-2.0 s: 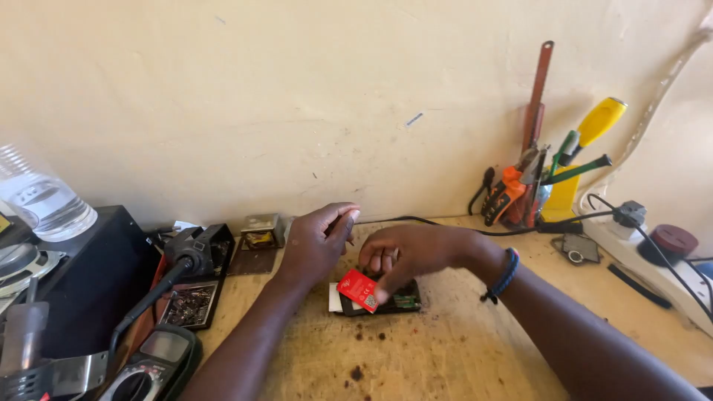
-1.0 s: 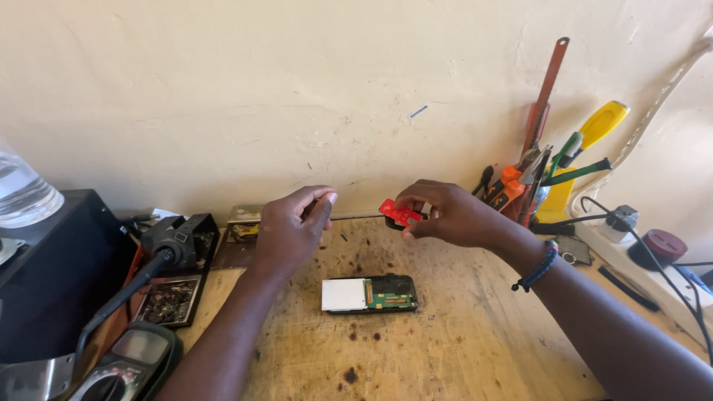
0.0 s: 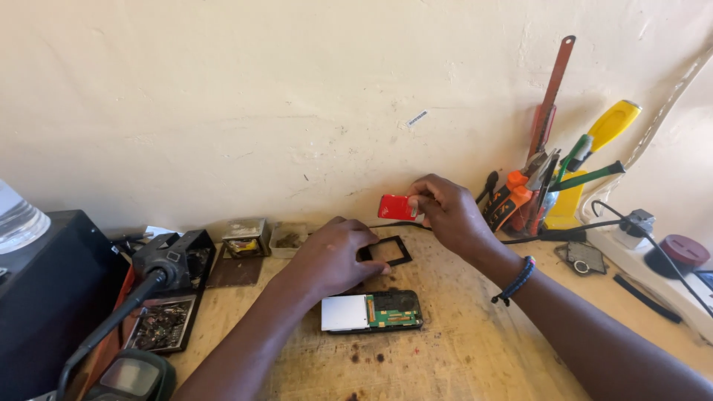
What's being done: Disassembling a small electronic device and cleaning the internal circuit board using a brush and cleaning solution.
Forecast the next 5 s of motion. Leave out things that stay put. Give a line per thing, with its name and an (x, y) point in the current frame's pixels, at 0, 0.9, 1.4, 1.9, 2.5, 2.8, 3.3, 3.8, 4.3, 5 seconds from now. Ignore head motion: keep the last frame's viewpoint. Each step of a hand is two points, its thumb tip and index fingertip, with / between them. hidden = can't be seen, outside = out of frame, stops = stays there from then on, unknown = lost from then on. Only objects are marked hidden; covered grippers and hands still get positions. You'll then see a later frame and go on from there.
red phone battery: (397, 207) (379, 227) (372, 242) stops
black phone front frame: (387, 252) (361, 257) stops
green circuit board with white display: (370, 313) (370, 313) (370, 313) (361, 308) (363, 243) (364, 243) (368, 250) (365, 238) (356, 237) (349, 241)
black phone back housing: (390, 305) (390, 305) (390, 305) (381, 297) (380, 230) (381, 229) (379, 237) (368, 226) (360, 221) (342, 222)
thin metal tweezers: hidden hidden hidden hidden hidden hidden hidden hidden (546, 165) (399, 219)
left hand: (385, 264)/(376, 242) (340, 225)/(346, 220) (340, 236)/(345, 236) (345, 231)/(350, 235) (347, 224)/(361, 226) (348, 226)/(363, 231) (391, 277)/(378, 232) (381, 252)/(369, 227) (374, 246)/(369, 236) (372, 230)/(370, 234)
right hand: (413, 201)/(409, 198) (393, 215)/(388, 215) (375, 244)/(371, 238) (376, 338)/(360, 278) (377, 260)/(378, 208) (378, 261)/(382, 208) (388, 266)/(375, 212) (559, 133)/(571, 125) (561, 135)/(558, 137) (384, 226)/(388, 246)

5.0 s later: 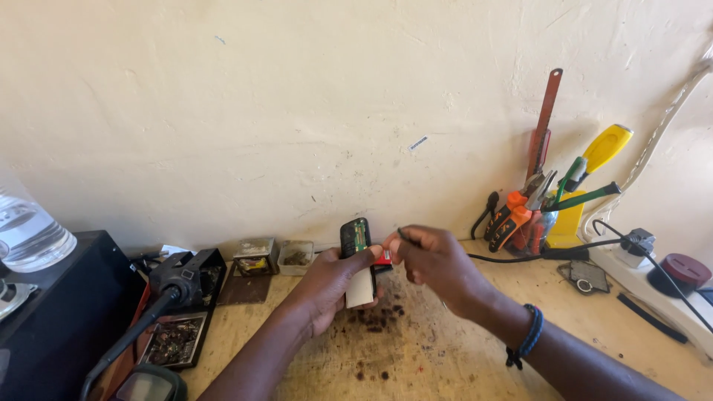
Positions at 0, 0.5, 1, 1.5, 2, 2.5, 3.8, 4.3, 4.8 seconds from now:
black phone back housing: (351, 241) (357, 240) (356, 241) (355, 242) (356, 241) (357, 241) (361, 239) (364, 240) (368, 244)
thin metal tweezers: (405, 237) (428, 224) (413, 231) (403, 247) (412, 235) (413, 238) (419, 228) (422, 225) (417, 229)
left hand: (380, 248)/(378, 252) (395, 278)/(369, 253) (392, 274)/(368, 253) (391, 274)/(369, 257) (393, 276)/(372, 253) (392, 276)/(372, 255) (396, 272)/(376, 253) (397, 265)/(380, 255) (389, 264)/(378, 248)
right hand: (391, 244)/(395, 263) (434, 199)/(413, 223) (399, 244)/(403, 228) (389, 255)/(389, 244) (393, 247)/(396, 237) (395, 245)/(395, 234) (405, 235)/(406, 228) (405, 233)/(406, 226) (402, 235)/(400, 230)

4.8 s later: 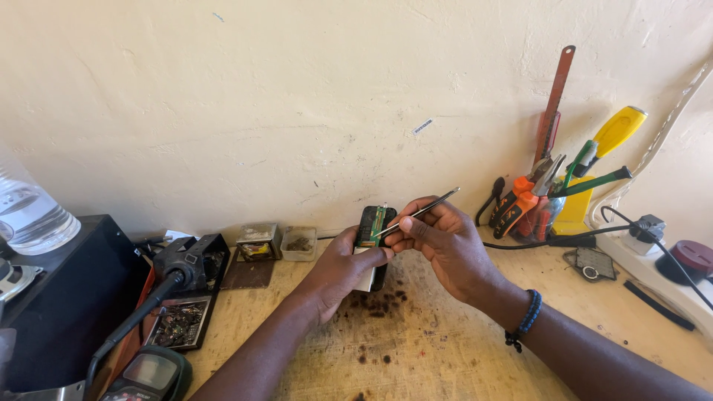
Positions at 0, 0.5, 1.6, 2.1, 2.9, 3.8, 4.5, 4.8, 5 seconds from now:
red phone battery: (383, 242) (383, 242) (383, 242) (383, 242) (383, 242) (338, 249) (338, 253) (362, 232) (404, 253)
black phone front frame: hidden hidden hidden (364, 257) (364, 257) (334, 260) (331, 261) (353, 239) (397, 261)
green circuit board with white display: (371, 241) (357, 239) (340, 234) (335, 221) (330, 211) (306, 203) (306, 202) (297, 195) (305, 200)
black phone back housing: (369, 228) (376, 247) (388, 247) (423, 243) (397, 269) stops
thin metal tweezers: (419, 213) (433, 208) (419, 214) (420, 192) (367, 231) (346, 265) (345, 264) (366, 246) (413, 269)
left hand: (390, 249)/(379, 233) (376, 238)/(384, 231) (347, 228)/(365, 222) (341, 222)/(355, 220) (338, 228)/(343, 219) (317, 211)/(323, 202) (318, 213)/(325, 203) (312, 207)/(318, 196) (319, 211)/(323, 202)
right hand: (403, 219)/(401, 214) (423, 210)/(414, 218) (399, 229)/(405, 231) (423, 221)/(424, 213) (383, 226)/(370, 227) (350, 267)/(341, 240) (350, 266)/(344, 251) (373, 249)/(365, 235) (420, 270)/(411, 254)

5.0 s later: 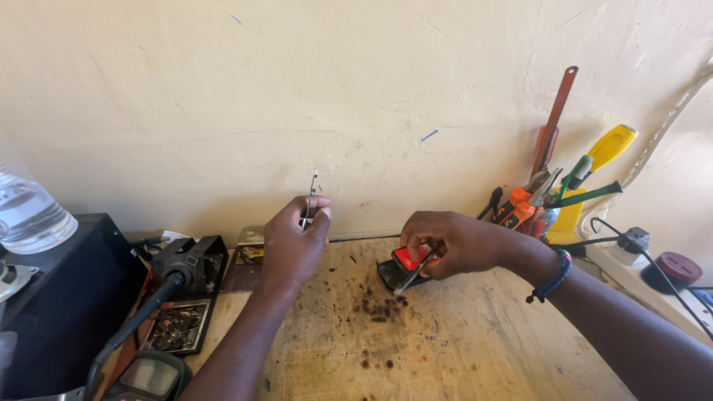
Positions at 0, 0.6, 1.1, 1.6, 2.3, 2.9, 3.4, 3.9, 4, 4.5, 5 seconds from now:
red phone battery: (412, 257) (392, 251) (367, 243) (381, 245) stops
black phone front frame: (404, 265) (385, 260) (372, 250) hidden hidden hidden hidden hidden hidden hidden hidden
green circuit board with white display: (310, 202) (312, 205) (318, 208) (352, 215) (517, 150) (551, 131) (555, 142) (420, 204) (394, 240) (440, 261) (455, 265)
black phone back housing: (401, 275) (377, 259) (371, 249) (390, 250) stops
thin metal tweezers: (414, 273) (388, 272) (372, 230) (380, 226) (526, 183) (533, 184) (537, 195) (544, 194) stops
left hand: (323, 213)/(327, 205) (326, 217)/(330, 208) (336, 216)/(341, 212) (388, 227)/(387, 219) (543, 163)/(533, 165) (557, 153)/(541, 158) (565, 166)/(545, 168) (440, 214)/(425, 217) (409, 252)/(392, 246) (438, 281)/(433, 250) (445, 281)/(437, 258)
right hand: (422, 274)/(414, 258) (393, 272)/(388, 253) (376, 233)/(382, 231) (389, 224)/(391, 231) (413, 233)/(416, 219) (447, 242)/(448, 234) (413, 224)/(412, 221) (409, 225)/(408, 227) (407, 228)/(402, 227) (460, 198)/(457, 188) (62, 356)/(56, 361)

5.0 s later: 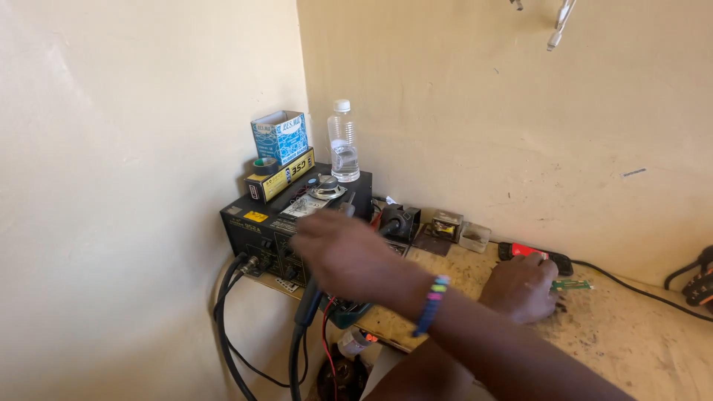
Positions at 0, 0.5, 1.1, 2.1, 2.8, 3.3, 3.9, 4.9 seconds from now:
green circuit board with white display: (566, 285) (525, 279) (505, 268) hidden (501, 267) (487, 258) (493, 253) (498, 240)
left hand: (552, 298)/(547, 275) (510, 296)/(503, 277) (428, 331)/(424, 312) (501, 286)/(496, 280) (510, 280)/(492, 246) (487, 280)/(481, 240) (492, 264)/(499, 233) (482, 253)/(473, 220)
right hand: (304, 250)/(295, 255) (223, 295)/(228, 299) (205, 304)/(211, 305) (409, 216)/(399, 204) (505, 244)/(497, 239) (507, 251)/(502, 241) (504, 251)/(492, 245) (533, 223)/(507, 230)

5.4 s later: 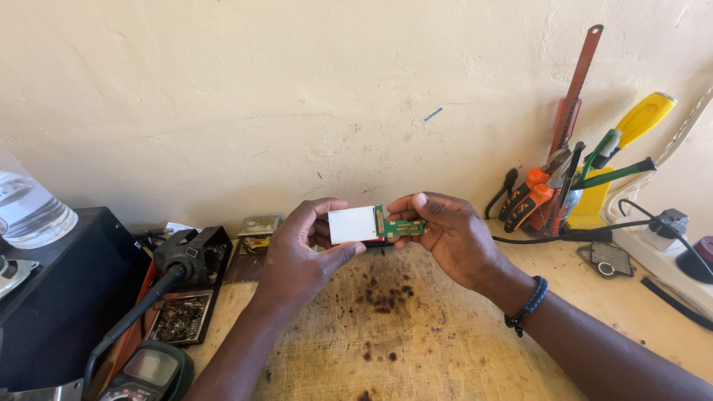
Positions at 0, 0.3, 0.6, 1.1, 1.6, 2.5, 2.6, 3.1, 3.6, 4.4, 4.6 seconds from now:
green circuit board with white display: (375, 225) (384, 218) (379, 235) (377, 240) (379, 242) (387, 264) (387, 261) (366, 233) (369, 230) (359, 252) (375, 269)
left hand: (358, 251)/(340, 206) (353, 238)/(353, 240) (356, 221)/(374, 249) (356, 223)/(368, 244) (354, 225)/(367, 247) (382, 251)/(393, 263) (376, 252)/(385, 257) (362, 233)/(364, 236) (371, 237)/(366, 232) (372, 291)/(348, 244) (366, 303)/(357, 246)
right hand: (417, 197)/(392, 204) (403, 221)/(393, 202) (404, 216)/(396, 206) (409, 209)/(396, 206) (412, 214)/(397, 201) (403, 224)/(388, 206) (395, 224)/(382, 208) (362, 274)/(370, 239) (370, 270)/(372, 240) (387, 277)/(379, 250) (402, 285)/(394, 259)

